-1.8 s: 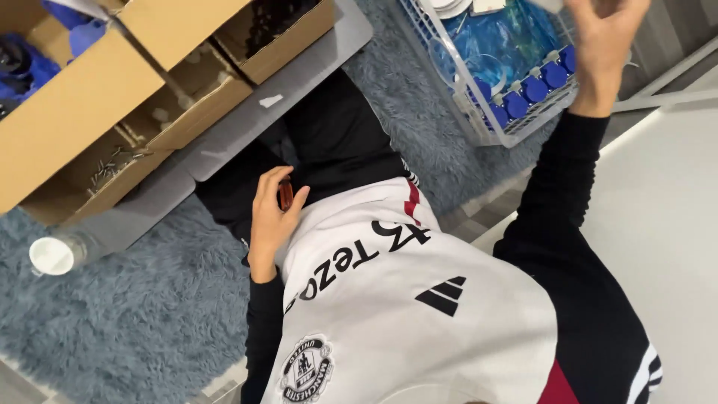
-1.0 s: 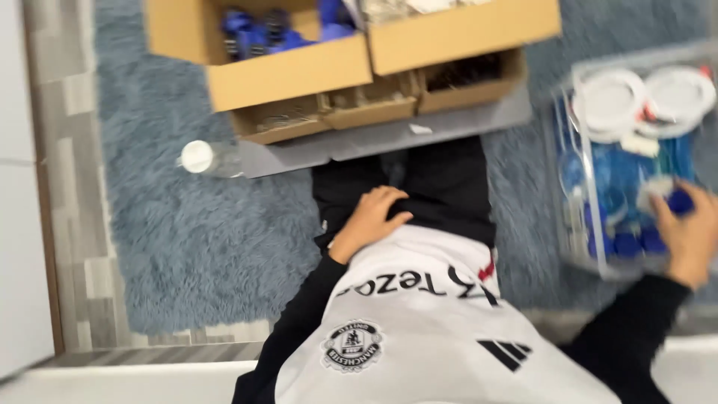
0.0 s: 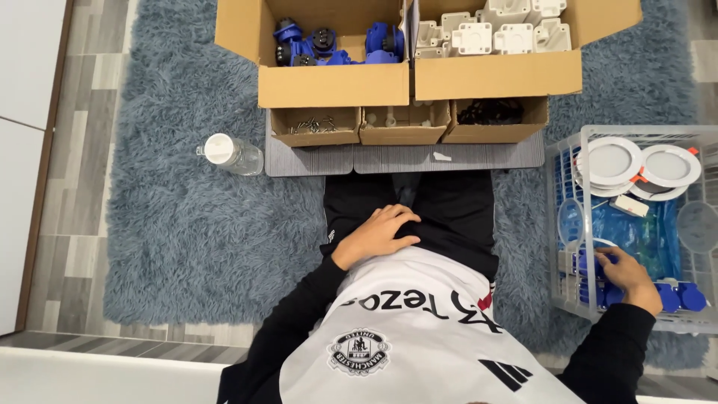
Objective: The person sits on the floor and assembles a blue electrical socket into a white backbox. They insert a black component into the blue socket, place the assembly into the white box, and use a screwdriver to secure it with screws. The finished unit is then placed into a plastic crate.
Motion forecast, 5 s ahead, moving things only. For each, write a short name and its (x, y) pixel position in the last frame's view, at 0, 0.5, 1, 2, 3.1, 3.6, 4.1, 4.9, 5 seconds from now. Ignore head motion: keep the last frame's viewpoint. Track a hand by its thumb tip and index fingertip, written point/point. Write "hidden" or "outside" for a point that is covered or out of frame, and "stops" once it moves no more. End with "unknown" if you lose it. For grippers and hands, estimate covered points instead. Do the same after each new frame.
blue socket with black core: hidden hidden hidden (371, 113) (392, 163) (394, 160) stops
black rubber gasket: hidden hidden hidden hidden hidden (486, 115) (475, 149) (434, 176) (431, 177)
left hand: (415, 240)/(417, 221) (351, 43)/(331, 13) (346, 63)/(327, 45) (374, 129)/(356, 112) (408, 172)/(386, 176) (403, 176)/(389, 177) (407, 172)/(389, 169) (359, 332)/(374, 326) (364, 336)/(368, 327)
right hand: (600, 256)/(599, 250) (577, 196)/(584, 186) (492, 121)/(493, 121) (473, 100)/(494, 114) (481, 110)/(492, 103) (495, 116)/(499, 94) (490, 137)/(492, 131) (446, 173)/(441, 169) (444, 174)/(438, 171)

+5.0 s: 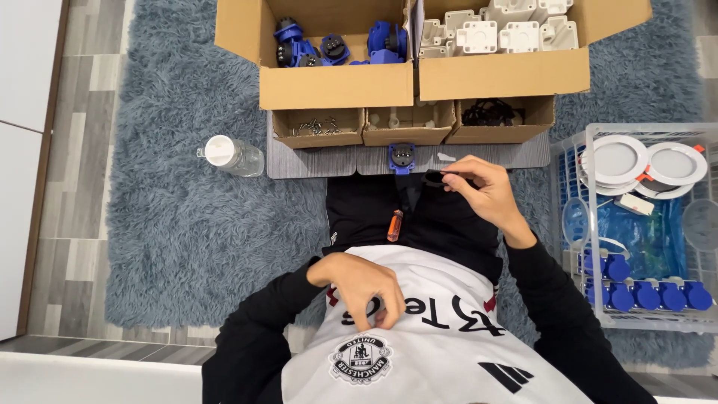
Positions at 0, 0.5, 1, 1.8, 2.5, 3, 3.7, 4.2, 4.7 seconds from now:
black rubber gasket: (435, 177) (438, 173) (421, 176) (417, 181) (411, 169) (405, 161) (405, 158) (406, 160) (405, 169)
left hand: (368, 338)/(372, 330) (403, 306)/(404, 299) (405, 185)/(409, 168) (408, 190)/(410, 176) (399, 171)/(403, 170) (392, 161)/(398, 162) (395, 165)/(399, 165) (395, 174)/(397, 172) (414, 190)/(394, 160)
right hand: (449, 174)/(443, 171) (452, 171)/(446, 165) (438, 178)/(432, 166) (434, 182)/(429, 174) (423, 171)/(422, 171) (418, 162)/(416, 161) (416, 161)/(415, 160) (419, 167)/(417, 166) (420, 177)/(416, 177)

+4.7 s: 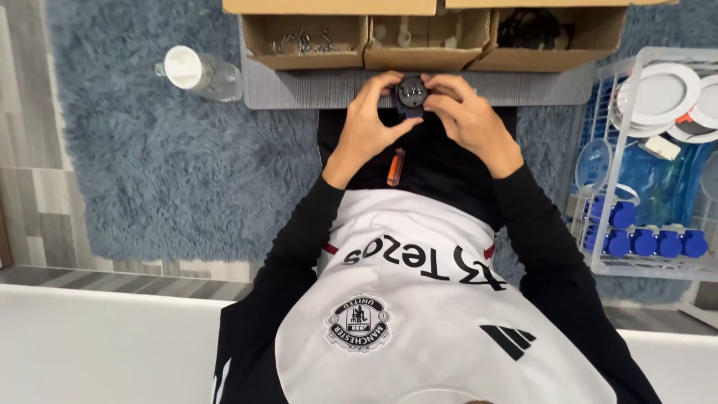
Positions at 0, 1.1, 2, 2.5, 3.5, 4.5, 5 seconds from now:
blue socket with black core: (411, 95) (416, 113) (391, 105) (380, 95) (416, 124) (383, 128) (371, 107)
black rubber gasket: (412, 93) (415, 113) (392, 101) (379, 92) hidden hidden hidden
white plastic backbox: hidden hidden outside outside (441, 116) (404, 109) (392, 94)
left hand: (420, 120)/(399, 80) (416, 128)/(410, 91) (391, 135)/(383, 75) (393, 124)/(379, 63) (420, 149)/(408, 89) (388, 130)/(397, 93) (382, 105)/(380, 76)
right hand: (430, 104)/(425, 104) (434, 99)/(430, 91) outside outside (432, 137)/(445, 103) (447, 103)/(438, 35) (401, 5)/(433, 28)

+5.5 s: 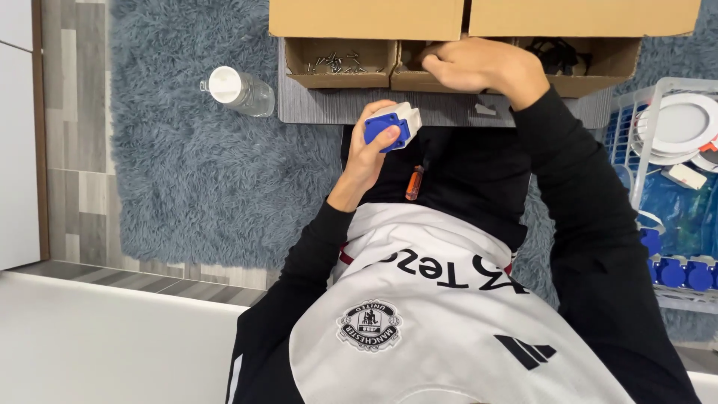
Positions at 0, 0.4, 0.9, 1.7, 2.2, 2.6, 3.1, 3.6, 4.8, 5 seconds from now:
orange-handled screwdriver: (415, 182) (415, 182) (415, 182) (415, 182) (415, 182) (415, 182) (415, 182) (415, 182) (557, 165) (669, 121)
blue socket with black core: (385, 131) (390, 135) (393, 142) (393, 141) (407, 156) (410, 154) (430, 164) (441, 164) (425, 95) (431, 92)
white plastic backbox: (404, 120) (407, 120) (407, 124) (411, 124) (421, 142) (423, 142) (436, 148) (446, 145) (426, 110) (429, 109)
small white cable grommet: hidden hidden hidden (469, 112) (443, 144) (444, 150) (453, 155) (459, 147) hidden hidden
left hand: (396, 134)/(394, 106) (400, 141)/(393, 108) (400, 141)/(401, 103) (399, 135)/(405, 103) (418, 160)/(416, 122) (422, 150)/(420, 125) (455, 173)/(441, 137) (459, 173)/(446, 128) (437, 118)/(419, 74) (437, 116)/(416, 72)
right hand: (436, 61)/(449, 78) (433, 57)/(451, 75) (429, 45)/(453, 63) (464, 123)/(465, 106) (445, 154)/(445, 138) (448, 157)/(446, 148) (453, 161)/(454, 151) (460, 153)/(459, 139) (539, 163)/(561, 143) (628, 117)/(679, 94)

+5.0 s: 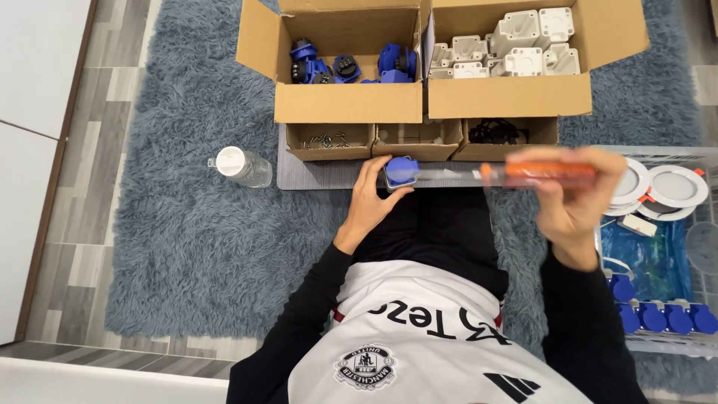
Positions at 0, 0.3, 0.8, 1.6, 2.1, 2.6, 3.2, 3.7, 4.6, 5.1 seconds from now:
orange-handled screwdriver: (522, 173) (427, 133) (398, 131) (472, 120) (482, 112) (486, 121) (493, 117) (439, 111) (409, 110) (424, 104)
small metal screw: hidden hidden hidden (346, 134) (353, 123) (359, 137) (377, 162) (409, 167) hidden hidden
left hand: (410, 189)/(389, 157) (410, 186)/(389, 157) (405, 185)/(384, 156) (347, 134)/(348, 123) (345, 124)/(346, 124) (361, 138)/(357, 138) (380, 171)/(376, 165) (417, 196)/(405, 169) (414, 188)/(405, 172) (414, 186)/(403, 171)
right hand: (538, 179)/(565, 162) (417, 146)/(444, 127) (387, 142)/(401, 125) (470, 124)/(492, 112) (476, 117)/(498, 107) (489, 128)/(511, 119) (487, 137)/(530, 94) (466, 114)/(492, 74) (443, 124)/(429, 72) (409, 112)/(422, 61)

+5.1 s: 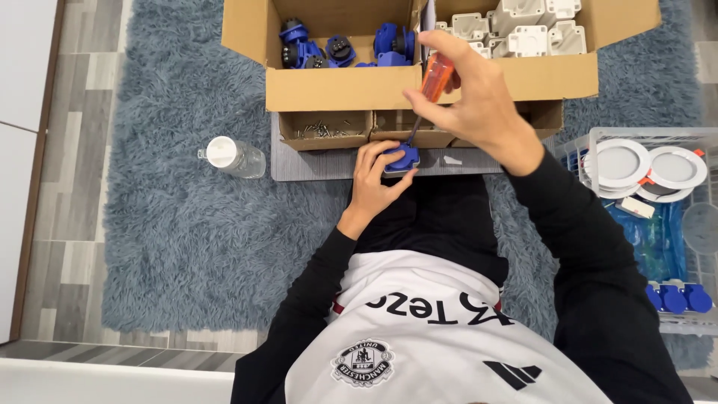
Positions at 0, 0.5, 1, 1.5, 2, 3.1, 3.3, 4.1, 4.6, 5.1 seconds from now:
orange-handled screwdriver: (434, 82) (427, 90) (430, 85) (432, 96) (434, 84) (430, 88) (434, 97) (428, 93) (432, 83) (431, 100)
right hand: (409, 91)/(424, 34) (433, 110)/(410, 49) (396, 88)/(416, 43) (442, 110)/(407, 50) (393, 83)/(418, 43) (418, 97)/(402, 43) (453, 111)/(410, 43) (436, 108)/(401, 45) (404, 93)/(421, 53) (447, 113)/(409, 45)

